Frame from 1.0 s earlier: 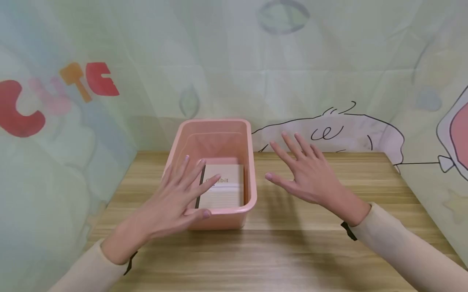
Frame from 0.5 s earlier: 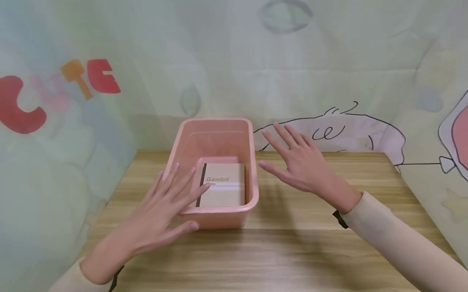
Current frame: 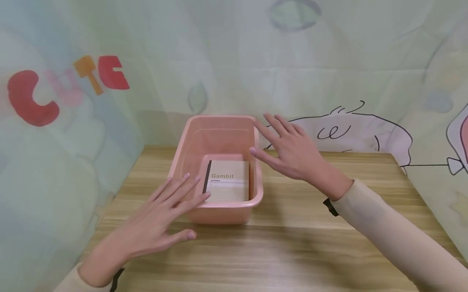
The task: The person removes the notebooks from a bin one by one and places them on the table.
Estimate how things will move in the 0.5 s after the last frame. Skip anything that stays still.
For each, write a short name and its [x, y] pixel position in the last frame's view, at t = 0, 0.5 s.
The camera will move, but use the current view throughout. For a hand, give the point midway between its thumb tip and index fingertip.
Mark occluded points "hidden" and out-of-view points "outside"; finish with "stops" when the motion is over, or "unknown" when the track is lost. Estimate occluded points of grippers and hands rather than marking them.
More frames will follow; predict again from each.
left hand: [197, 213] [187, 226]
right hand: [244, 135] [235, 113]

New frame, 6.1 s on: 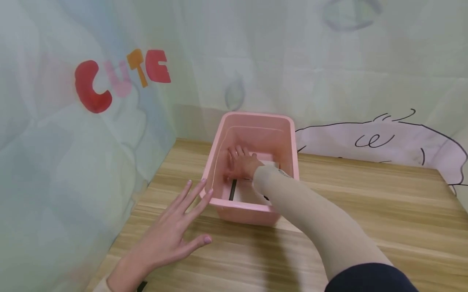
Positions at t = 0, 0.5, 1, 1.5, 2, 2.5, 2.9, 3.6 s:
white Gambit notebook: [253, 185] [253, 183] [252, 182] [254, 179] [255, 179] [254, 180] [254, 177] [257, 166]
right hand: [217, 161] [219, 161] [220, 160] [221, 161] [226, 159] [220, 156] [219, 155] [219, 138]

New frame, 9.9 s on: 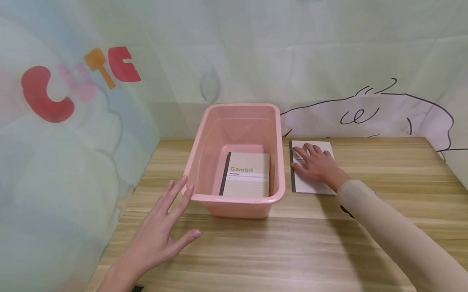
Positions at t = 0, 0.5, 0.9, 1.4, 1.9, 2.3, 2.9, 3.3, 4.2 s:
right hand: [283, 156] [284, 155] [285, 153] [286, 137] [274, 112] [244, 107] [218, 118] [211, 117] [193, 96]

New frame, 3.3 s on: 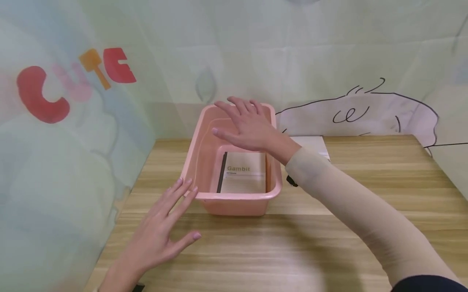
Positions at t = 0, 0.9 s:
right hand: [207, 117] [189, 96]

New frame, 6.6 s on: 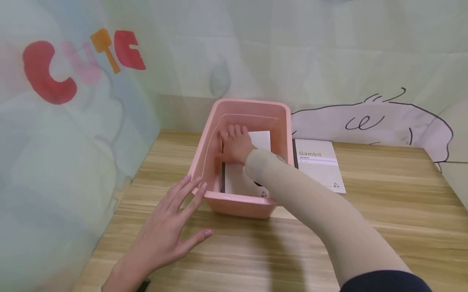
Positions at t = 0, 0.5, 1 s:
white Gambit notebook: [246, 164] [249, 149] [251, 128]
right hand: [210, 142] [208, 119] [207, 95]

